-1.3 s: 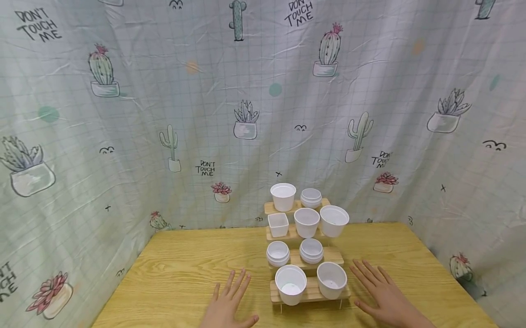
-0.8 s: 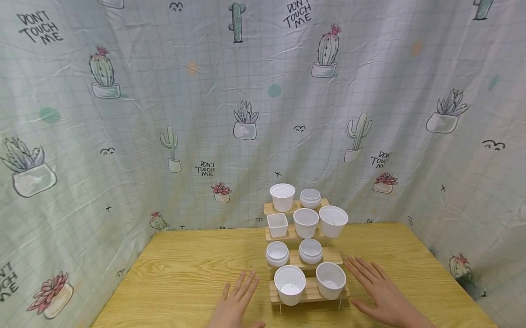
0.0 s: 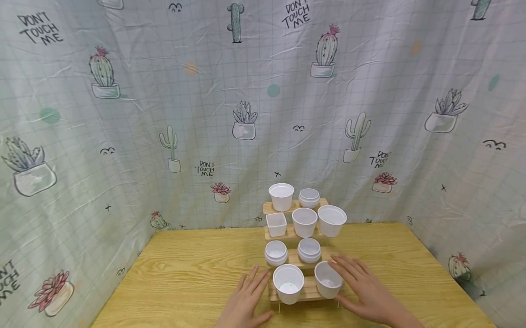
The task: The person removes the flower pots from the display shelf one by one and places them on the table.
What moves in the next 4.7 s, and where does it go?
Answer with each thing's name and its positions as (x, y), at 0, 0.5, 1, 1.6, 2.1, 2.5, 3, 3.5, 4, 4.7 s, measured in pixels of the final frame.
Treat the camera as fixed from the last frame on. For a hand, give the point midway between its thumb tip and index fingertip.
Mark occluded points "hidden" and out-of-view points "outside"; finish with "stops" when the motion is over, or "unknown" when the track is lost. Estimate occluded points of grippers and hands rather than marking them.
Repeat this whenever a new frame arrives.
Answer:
small white round flower pot: (329, 279) (329, 279) (328, 278) (328, 279) (327, 278) (328, 278) (330, 280) (333, 280) (339, 278) (349, 278)
right hand: (331, 281) (325, 282) (322, 280) (321, 278) (321, 278) (322, 280) (324, 281) (327, 280) (333, 278) (341, 277)

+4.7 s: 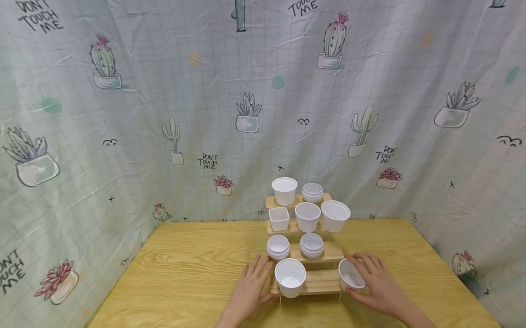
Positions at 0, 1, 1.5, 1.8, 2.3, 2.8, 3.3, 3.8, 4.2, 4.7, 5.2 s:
small white round flower pot: (352, 274) (369, 260) (370, 249) (370, 245) (370, 240) (369, 233) (365, 230) stops
right hand: (343, 273) (362, 258) (364, 248) (362, 242) (362, 239) (363, 232) (360, 228) stops

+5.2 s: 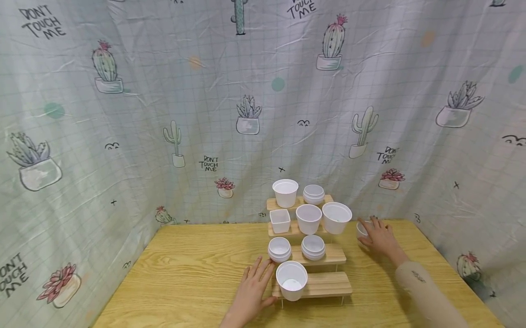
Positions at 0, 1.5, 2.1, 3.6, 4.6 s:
right hand: (358, 229) (356, 233) (348, 249) (298, 280) (279, 289)

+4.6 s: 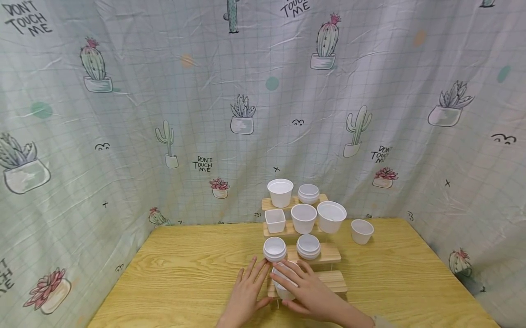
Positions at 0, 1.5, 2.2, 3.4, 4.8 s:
wide white round flower pot: (285, 280) (286, 280) (286, 279) (306, 285) (349, 269)
right hand: (275, 289) (275, 293) (275, 291) (292, 292) (335, 271)

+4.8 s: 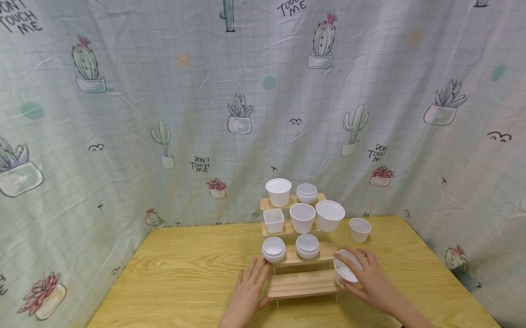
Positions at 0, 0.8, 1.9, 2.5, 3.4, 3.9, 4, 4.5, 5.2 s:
wide white round flower pot: (348, 268) (370, 255) (383, 243) (386, 237) (385, 230) stops
right hand: (335, 269) (357, 253) (372, 240) (376, 235) (377, 227) stops

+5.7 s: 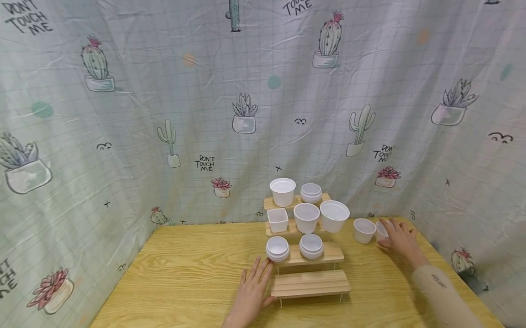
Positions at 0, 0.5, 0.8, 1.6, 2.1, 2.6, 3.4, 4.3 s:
right hand: (379, 232) (380, 230) (372, 228) (361, 240) (353, 247) (341, 251) (312, 254) (301, 255)

